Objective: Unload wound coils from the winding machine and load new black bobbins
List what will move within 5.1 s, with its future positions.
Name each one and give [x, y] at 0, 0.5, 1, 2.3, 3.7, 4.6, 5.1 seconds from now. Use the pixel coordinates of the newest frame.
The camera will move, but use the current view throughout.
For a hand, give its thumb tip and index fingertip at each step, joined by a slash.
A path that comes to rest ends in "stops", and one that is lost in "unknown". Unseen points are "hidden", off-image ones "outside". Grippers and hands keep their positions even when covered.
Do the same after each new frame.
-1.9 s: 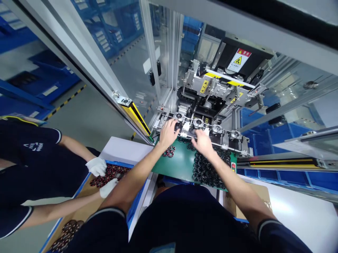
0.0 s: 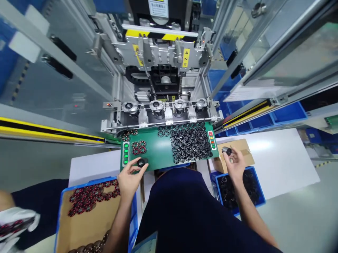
silver cylindrical holder with black bobbin: [141, 163] [144, 163] [142, 164] [171, 136] [156, 178] [181, 113] [183, 99]
silver cylindrical holder with black bobbin: [227, 151] [220, 154] [222, 154] [212, 107] [200, 105] [200, 102] [200, 102]
left hand: [147, 165]/[139, 159] [149, 162]/[143, 160] [146, 163]/[140, 161] [171, 137]/[169, 133] [156, 181]/[153, 169] [163, 174]/[159, 165] [144, 184]/[144, 179]
right hand: [222, 154]/[229, 148] [217, 153]/[219, 151] [220, 153]/[222, 151] [208, 111]/[211, 104] [202, 112]/[201, 98] [178, 121]/[179, 114] [184, 104]/[181, 99]

